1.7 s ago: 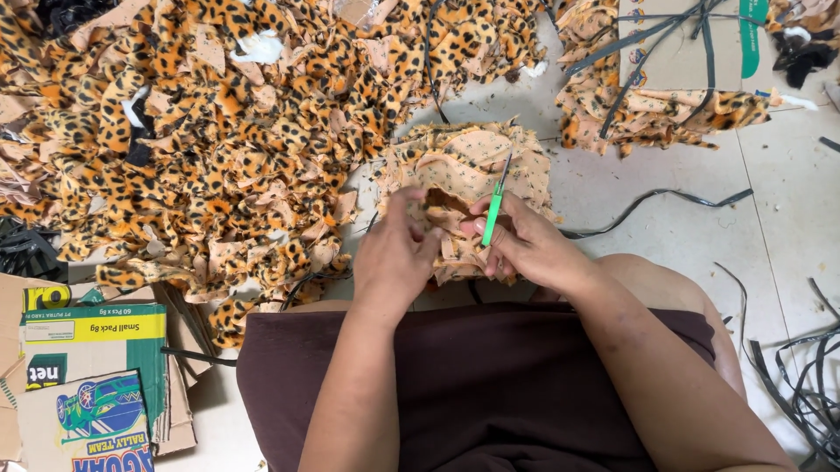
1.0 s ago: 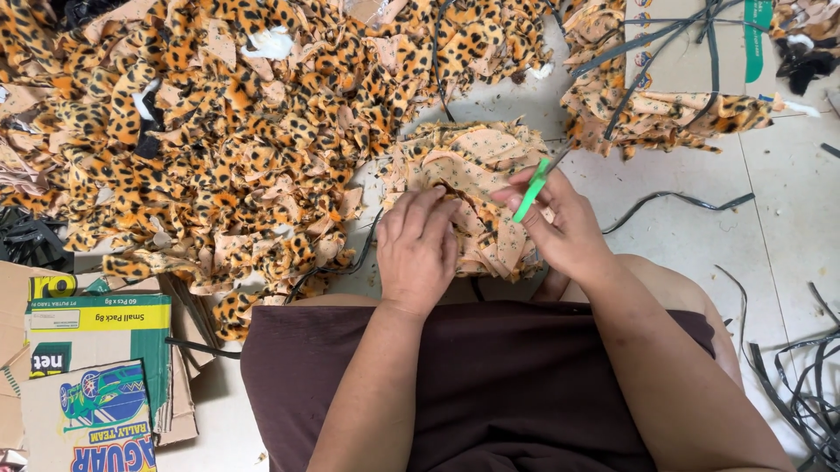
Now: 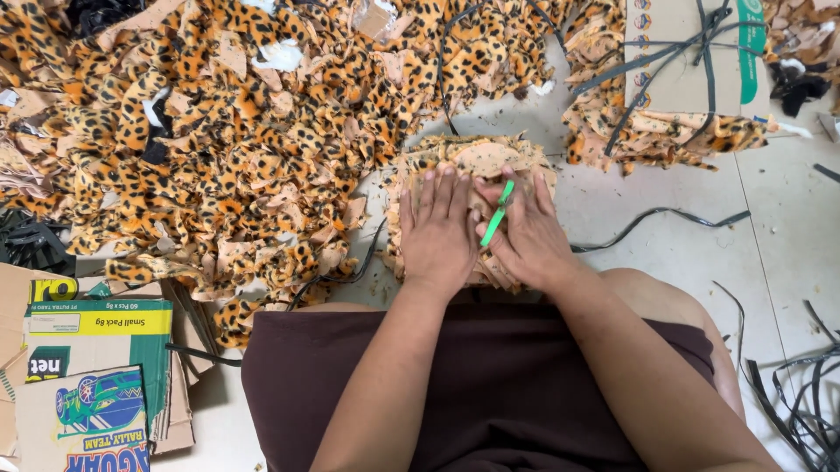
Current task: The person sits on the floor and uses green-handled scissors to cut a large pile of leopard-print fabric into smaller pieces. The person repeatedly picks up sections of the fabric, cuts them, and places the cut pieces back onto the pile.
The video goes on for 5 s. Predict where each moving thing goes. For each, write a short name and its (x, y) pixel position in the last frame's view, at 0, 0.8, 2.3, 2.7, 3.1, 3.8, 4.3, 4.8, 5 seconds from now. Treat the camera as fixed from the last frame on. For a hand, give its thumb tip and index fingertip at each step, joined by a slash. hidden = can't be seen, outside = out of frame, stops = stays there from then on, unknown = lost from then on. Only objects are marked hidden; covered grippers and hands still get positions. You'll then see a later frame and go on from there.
green-handled scissors: (500, 210) (494, 207) (297, 202) (356, 122) (506, 164) (502, 180) (358, 194) (266, 208) (209, 139)
small leopard-print fabric scrap: hidden hidden (198, 227) (345, 201) (465, 138) (464, 205) hidden hidden hidden
left hand: (475, 211)/(464, 177) (477, 226)/(477, 191) (186, 237)/(195, 226) (338, 185)/(346, 158) (401, 203)/(427, 196) (481, 254)/(479, 228) (222, 234)/(214, 224) (167, 267)/(168, 255) (186, 237)/(199, 221)
right hand: (474, 226)/(486, 188) (472, 226)/(489, 189) (277, 239)/(281, 231) (347, 178)/(348, 167) (486, 210)/(476, 172) (475, 203)/(481, 198) (336, 220)/(339, 213) (253, 233)/(282, 241) (206, 164)/(227, 180)

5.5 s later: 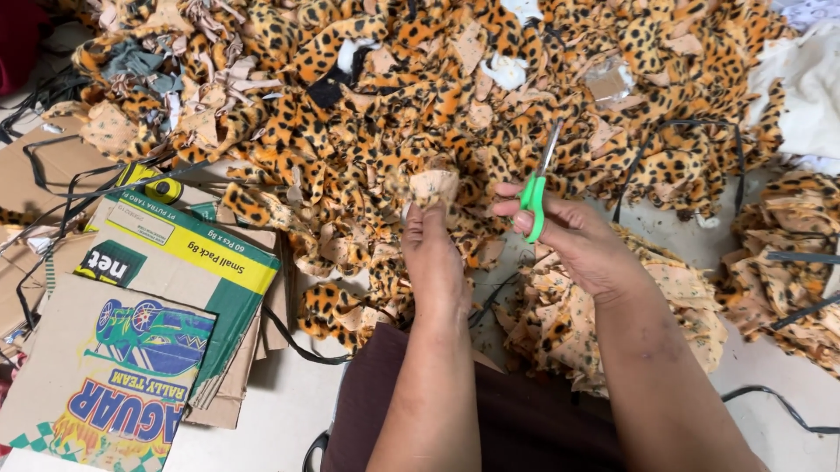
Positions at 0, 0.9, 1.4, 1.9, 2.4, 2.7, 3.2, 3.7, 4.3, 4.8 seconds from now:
green-handled scissors: (538, 184) (781, 268) (748, 297) (695, 301) (693, 270) (760, 245) (709, 198) (699, 207) (720, 196) (754, 298)
oblong leopard-print fabric scrap: (433, 191) (672, 275) (660, 306) (637, 295) (621, 287) (637, 274) (630, 257) (619, 252) (623, 249) (631, 294)
left hand: (443, 204)/(417, 205) (630, 305)/(633, 291) (666, 327)/(636, 320) (630, 319)/(618, 299) (600, 299)/(602, 287) (624, 322)/(649, 311) (607, 324)/(626, 301) (611, 328)/(626, 300) (612, 327)/(628, 295) (607, 308)/(614, 306)
right hand: (513, 218)/(495, 208) (733, 298)/(696, 272) (720, 319)/(678, 306) (667, 321)/(646, 309) (662, 280)/(631, 283) (726, 253)/(685, 249) (674, 226)/(654, 228) (668, 229)/(650, 234) (693, 213)/(674, 217) (726, 319)/(675, 303)

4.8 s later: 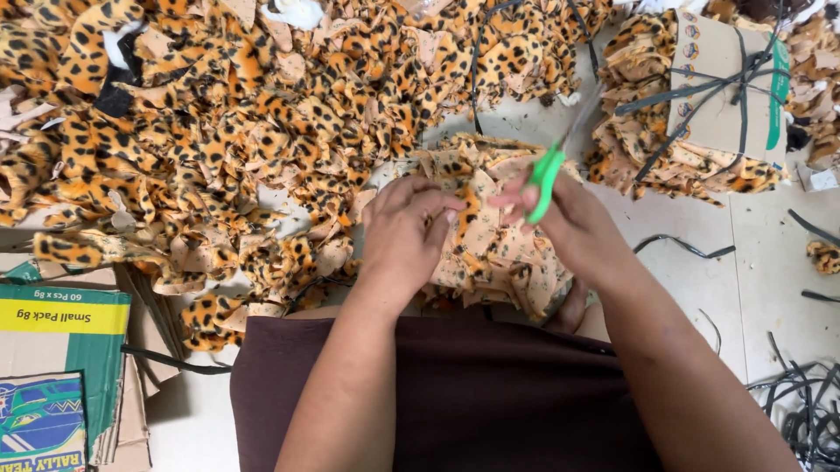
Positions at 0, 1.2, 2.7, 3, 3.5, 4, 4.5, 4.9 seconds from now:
green-handled scissors: (554, 157) (589, 210) (539, 232) (371, 198) (307, 108) (287, 180) (283, 139) (354, 80)
left hand: (451, 216)/(460, 212) (454, 230)/(463, 215) (414, 197)/(419, 179) (205, 232)/(189, 232) (205, 204)/(173, 182) (222, 235)/(256, 223) (245, 245)/(264, 229) (213, 230)/(210, 220)
right hand: (525, 187)/(504, 188) (567, 242)/(532, 208) (498, 276)/(481, 226) (339, 216)/(339, 210) (276, 119)/(276, 135) (262, 205)/(301, 194) (259, 169)/(301, 158) (338, 96)/(313, 118)

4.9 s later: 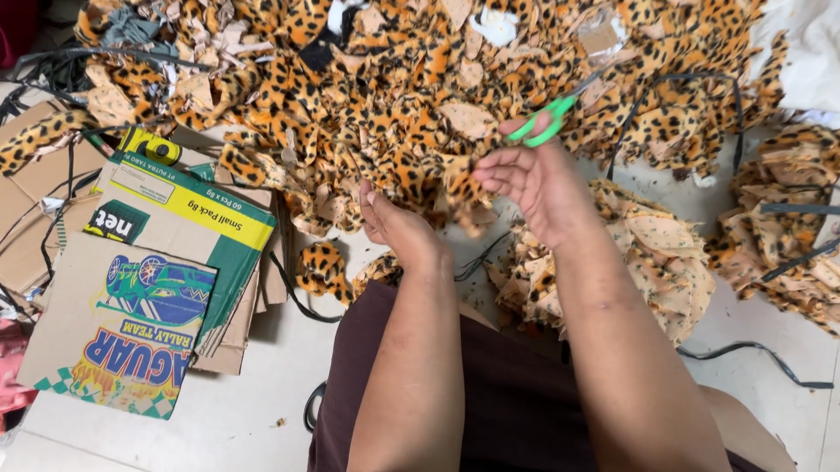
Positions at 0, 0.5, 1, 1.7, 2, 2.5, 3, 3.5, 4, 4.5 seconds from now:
green-handled scissors: (559, 108) (573, 112) (617, 172) outside (824, 235) (687, 231) (754, 208) (723, 195) (733, 206) (804, 227)
long leopard-print fabric strip: (463, 194) (470, 175) (558, 191) (780, 349) (700, 325) (668, 313) (692, 290) (689, 282) (695, 285) (693, 293)
left hand: (370, 194)/(361, 184) (456, 148)/(467, 159) (553, 221)/(569, 188) (761, 355)/(752, 286) (703, 330)/(676, 321) (678, 322)/(639, 296) (710, 336)/(674, 312) (701, 335)/(685, 320) (687, 343)/(682, 323) (680, 347)/(691, 339)
right hand: (543, 117)/(499, 128) (576, 123)/(513, 130) (575, 185)/(614, 171) outside (786, 255)/(778, 233) (681, 269)/(724, 224) (730, 233)/(738, 215) (712, 227)/(728, 207) (721, 241)/(733, 218) (775, 241)/(772, 226)

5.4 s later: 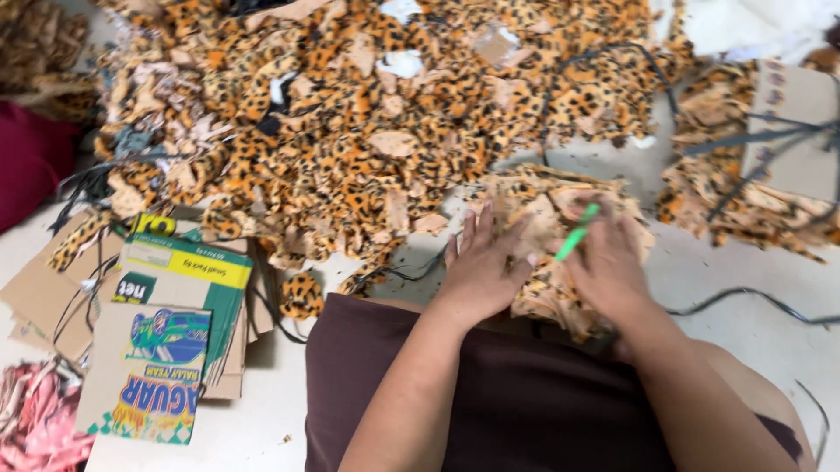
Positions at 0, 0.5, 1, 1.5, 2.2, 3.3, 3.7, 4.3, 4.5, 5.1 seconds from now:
green-handled scissors: (581, 227) (416, 192) (241, 193) (268, 126) (273, 38) (608, 194) (695, 197) (592, 320) (573, 304) (589, 302)
curved leopard-print fabric piece: hidden hidden hidden hidden (260, 111) (439, 181) (527, 233) (519, 280) (521, 279) (527, 282)
left hand: (534, 257)/(524, 221) (310, 212)/(290, 208) (262, 237)/(247, 211) (271, 211)/(264, 230) (273, 197)/(261, 187) (412, 168)/(436, 167) (501, 215)/(516, 218) (507, 263)/(524, 264) (512, 266)/(526, 267) (511, 284)/(527, 277)
right hand: (560, 245)/(576, 213) (395, 219)/(400, 196) (237, 206)/(248, 218) (261, 154)/(264, 152) (281, 63)/(282, 81) (588, 230)/(558, 234) (658, 228)/(620, 229) (601, 348)/(558, 373) (587, 315)/(538, 354) (582, 341)/(563, 353)

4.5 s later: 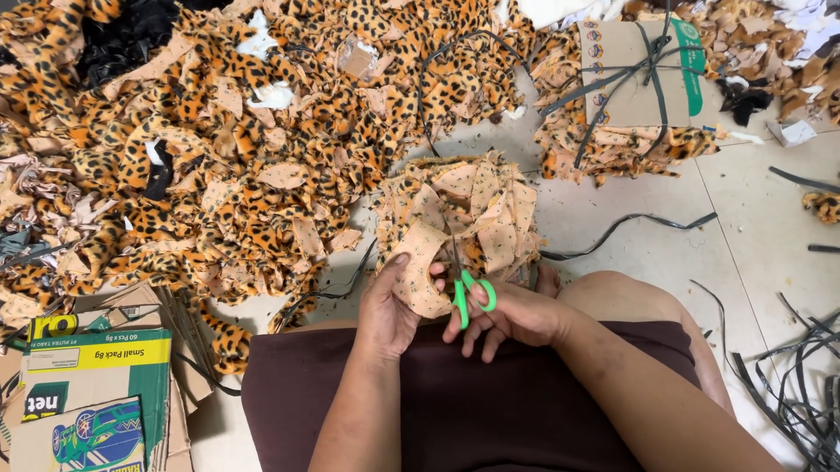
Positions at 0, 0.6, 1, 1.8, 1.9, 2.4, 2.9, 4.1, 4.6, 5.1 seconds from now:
green-handled scissors: (462, 275) (466, 270) (411, 268) (506, 165) (502, 158) (555, 83) (545, 115) (471, 197) (475, 221) (465, 202)
curved leopard-print fabric piece: (420, 267) (423, 271) (395, 270) (398, 229) (442, 223) (488, 133) (473, 147) (454, 181) stops
left hand: (405, 259)/(419, 255) (404, 275)/(419, 264) (375, 285)/(381, 290) (346, 224)/(371, 208) (391, 212)/(411, 187) (446, 162)/(431, 177) (422, 148)/(420, 146) (448, 206)/(447, 175) (460, 231)/(453, 195) (316, 226)/(314, 227)
right hand: (472, 282)/(449, 329) (465, 305)/(462, 322) (426, 288)/(414, 324) (495, 197)/(462, 209) (494, 195)/(459, 203) (518, 119)/(509, 127) (512, 136)/(504, 136) (445, 216)/(465, 184) (452, 241)/(468, 203) (438, 238)/(442, 190)

